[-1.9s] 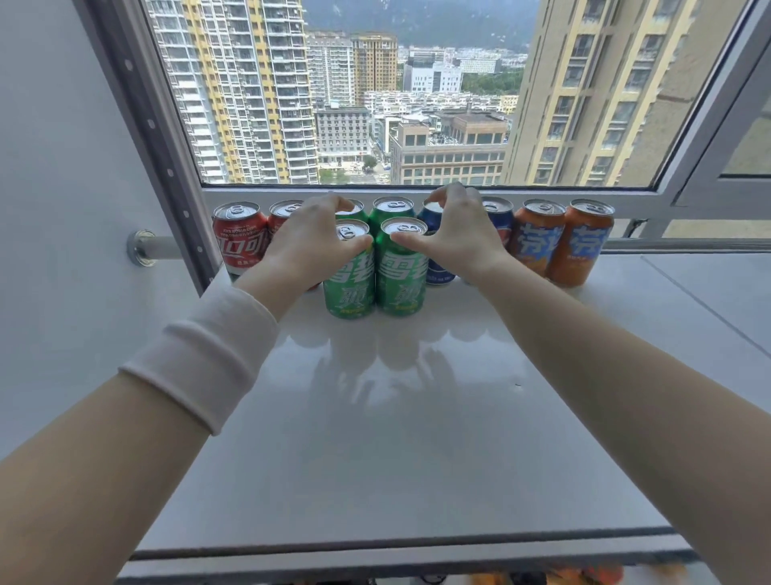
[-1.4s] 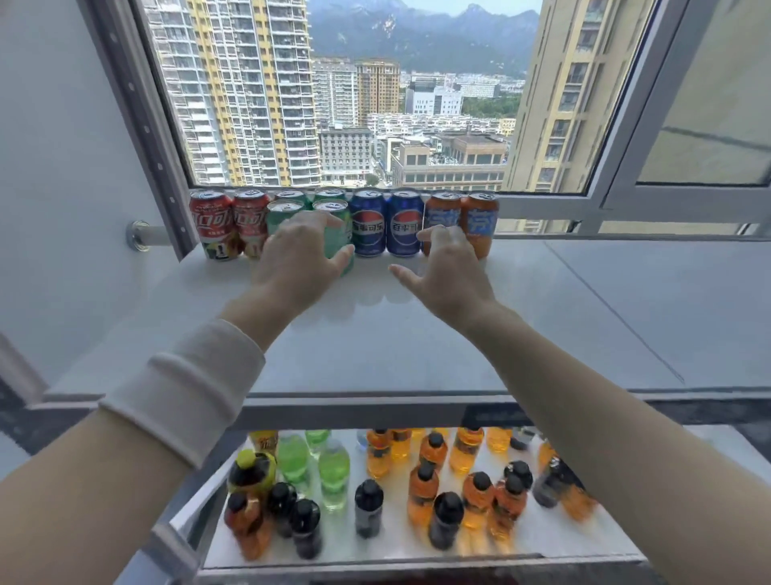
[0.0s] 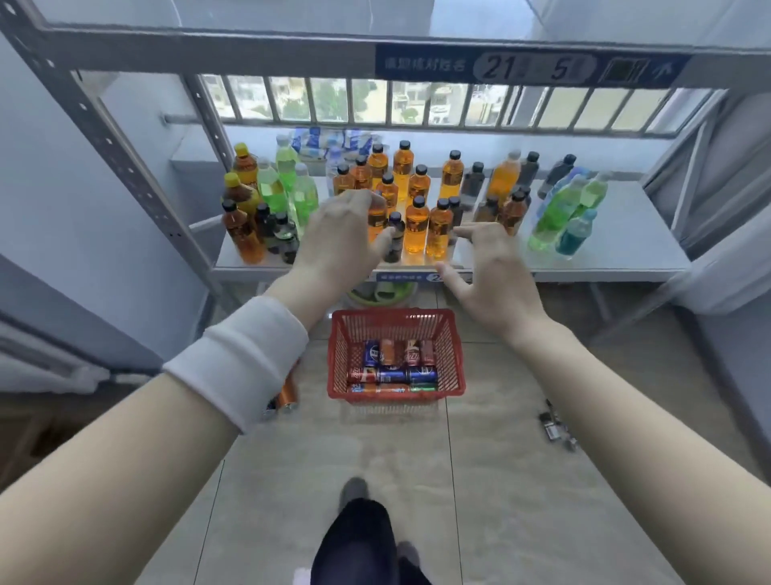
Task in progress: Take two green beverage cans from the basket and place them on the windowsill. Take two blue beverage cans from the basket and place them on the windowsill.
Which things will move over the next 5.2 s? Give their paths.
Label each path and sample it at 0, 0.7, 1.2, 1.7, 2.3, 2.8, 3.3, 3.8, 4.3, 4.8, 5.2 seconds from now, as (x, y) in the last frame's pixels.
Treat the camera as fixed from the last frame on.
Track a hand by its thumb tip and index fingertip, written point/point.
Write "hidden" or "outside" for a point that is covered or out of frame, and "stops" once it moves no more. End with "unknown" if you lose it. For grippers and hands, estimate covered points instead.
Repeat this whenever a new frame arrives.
blue Pepsi can: (371, 353) (371, 353) (371, 353) (371, 353) (372, 347) (372, 348) (369, 317) (372, 276) (367, 216) (322, 75) outside
blue Pepsi can: (392, 375) (392, 375) (392, 375) (392, 375) (390, 372) (404, 361) (416, 317) (426, 273) (429, 196) (400, 84) outside
left hand: (391, 224)/(380, 196) (367, 283)/(362, 272) (367, 358)/(363, 355) (374, 353)/(367, 348) (378, 354)/(369, 348) (374, 354)/(361, 347) (368, 322)/(354, 310) (356, 269)/(345, 267) (358, 185)/(353, 197) (316, 21)/(312, 41) outside
right hand: (437, 261)/(457, 230) (423, 300)/(433, 285) (401, 357)/(408, 347) (394, 375)/(396, 361) (392, 379)/(394, 362) (403, 365)/(407, 350) (417, 307)/(414, 309) (433, 243)/(409, 270) (439, 163)/(409, 179) (407, 34)/(378, 77) outside

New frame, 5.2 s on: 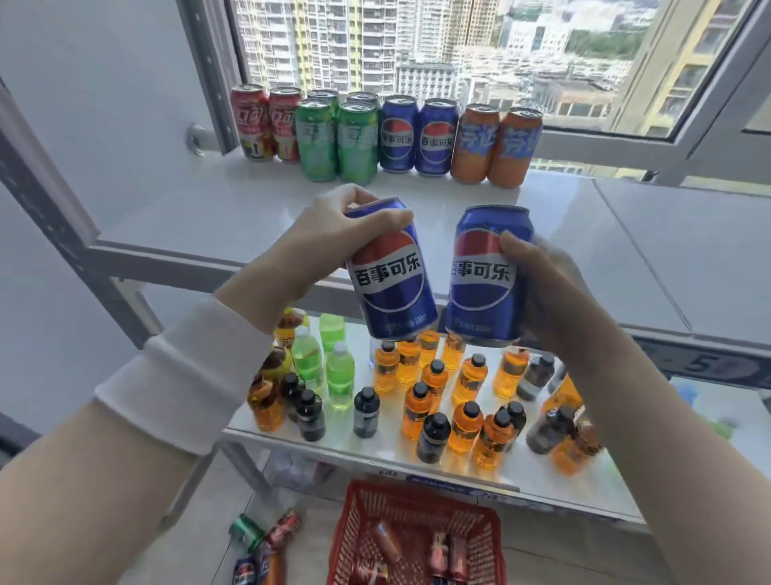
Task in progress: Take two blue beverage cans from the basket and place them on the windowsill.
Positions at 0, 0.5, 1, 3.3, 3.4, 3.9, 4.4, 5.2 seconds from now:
blue Pepsi can: (389, 270) (393, 218) (392, 187) (407, 181) (408, 181) (409, 181) (410, 183) (394, 144)
blue Pepsi can: (487, 275) (466, 214) (445, 183) (450, 172) (450, 171) (450, 171) (450, 174) (437, 157)
left hand: (411, 212)/(392, 211) (426, 168)/(406, 156) (412, 142)/(399, 120) (406, 149)/(421, 112) (408, 145)/(422, 103) (408, 140)/(415, 98) (410, 140)/(414, 99) (454, 163)/(452, 127)
right hand: (492, 238)/(482, 242) (461, 187)/(467, 166) (437, 168)/(444, 133) (430, 138)/(439, 105) (429, 138)/(443, 104) (428, 136)/(443, 107) (427, 138)/(446, 104) (476, 187)/(508, 135)

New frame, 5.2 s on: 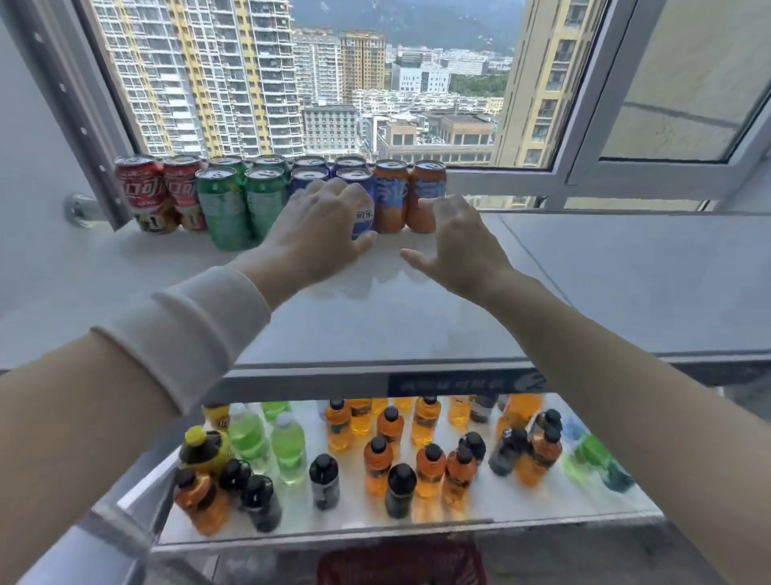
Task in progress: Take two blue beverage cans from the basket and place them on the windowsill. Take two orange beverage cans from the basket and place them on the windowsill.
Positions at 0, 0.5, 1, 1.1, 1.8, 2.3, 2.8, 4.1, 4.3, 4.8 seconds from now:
orange Fanta can: hidden outside outside outside outside outside outside outside outside (367, 583)
left hand: (375, 231)/(366, 194) (434, 352)/(421, 301) outside/(415, 532) outside/(410, 583) outside outside outside outside outside outside/(370, 548)
right hand: (400, 249)/(421, 196) (455, 375)/(479, 305) outside/(535, 541) outside outside outside outside outside outside (473, 581)/(454, 525)

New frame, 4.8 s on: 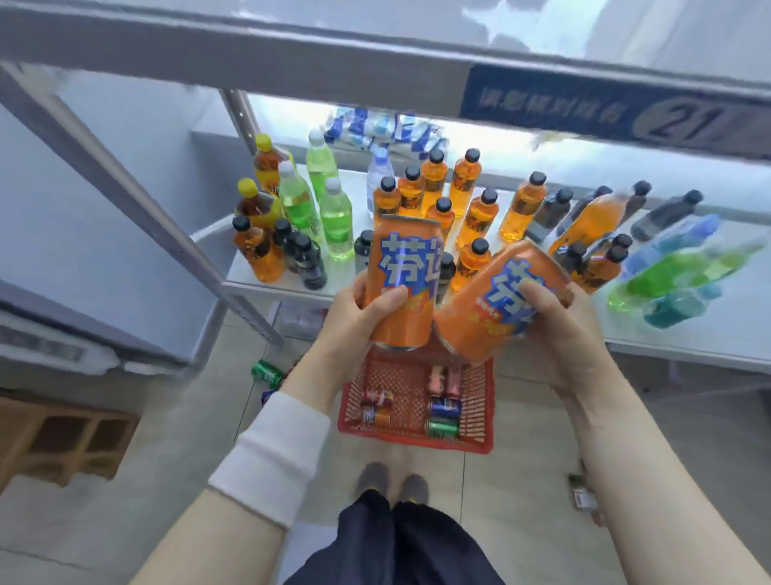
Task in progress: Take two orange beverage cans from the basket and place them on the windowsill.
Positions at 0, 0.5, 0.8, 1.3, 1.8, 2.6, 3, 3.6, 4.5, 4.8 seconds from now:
orange Fanta can: (404, 282) (360, 84) outside outside outside outside outside outside outside outside
orange Fanta can: (501, 303) (522, 96) outside outside outside outside outside outside stops
left hand: (421, 296)/(409, 271) (349, 90)/(373, 70) outside outside outside outside outside outside outside outside
right hand: (520, 283)/(501, 263) (538, 59)/(537, 47) outside outside outside outside outside outside outside outside

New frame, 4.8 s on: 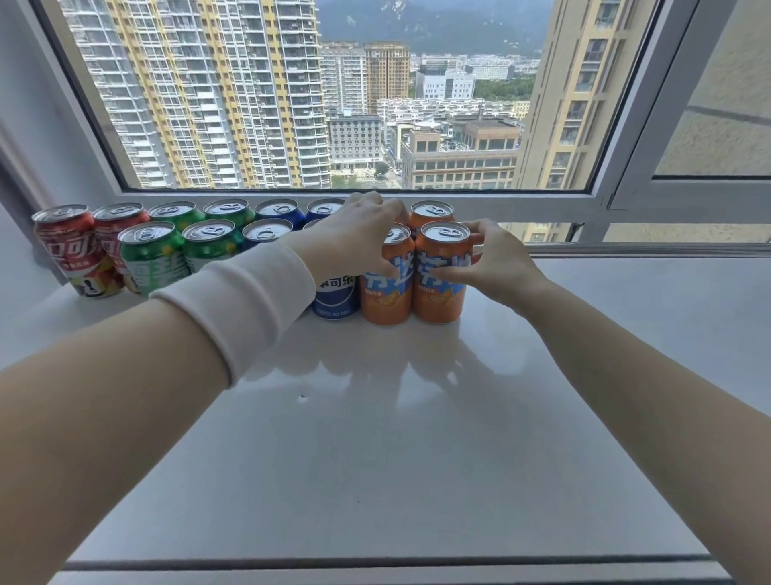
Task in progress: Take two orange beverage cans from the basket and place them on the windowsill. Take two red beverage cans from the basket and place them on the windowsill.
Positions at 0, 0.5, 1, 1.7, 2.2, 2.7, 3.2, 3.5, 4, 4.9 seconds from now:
left hand: (402, 272)/(409, 212) (407, 275)/(402, 208) (440, 413)/(431, 317) outside outside outside outside outside outside outside
right hand: (431, 272)/(455, 226) (444, 279)/(509, 222) (483, 425)/(557, 331) outside outside outside outside outside outside outside

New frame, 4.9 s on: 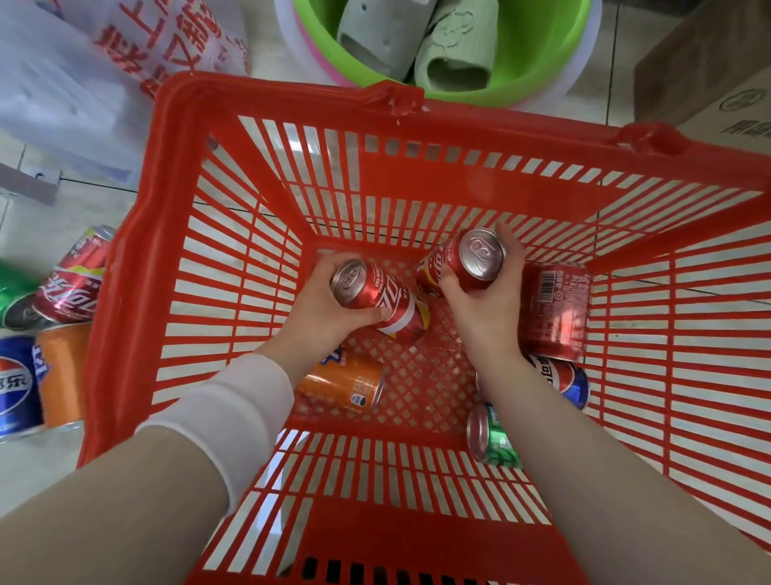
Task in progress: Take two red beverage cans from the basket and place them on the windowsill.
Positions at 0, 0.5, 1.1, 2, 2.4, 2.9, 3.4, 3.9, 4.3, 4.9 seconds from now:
left hand: (390, 310)/(363, 254) (384, 282)/(351, 257) unknown
right hand: (437, 267)/(495, 226) (418, 269)/(483, 249) unknown

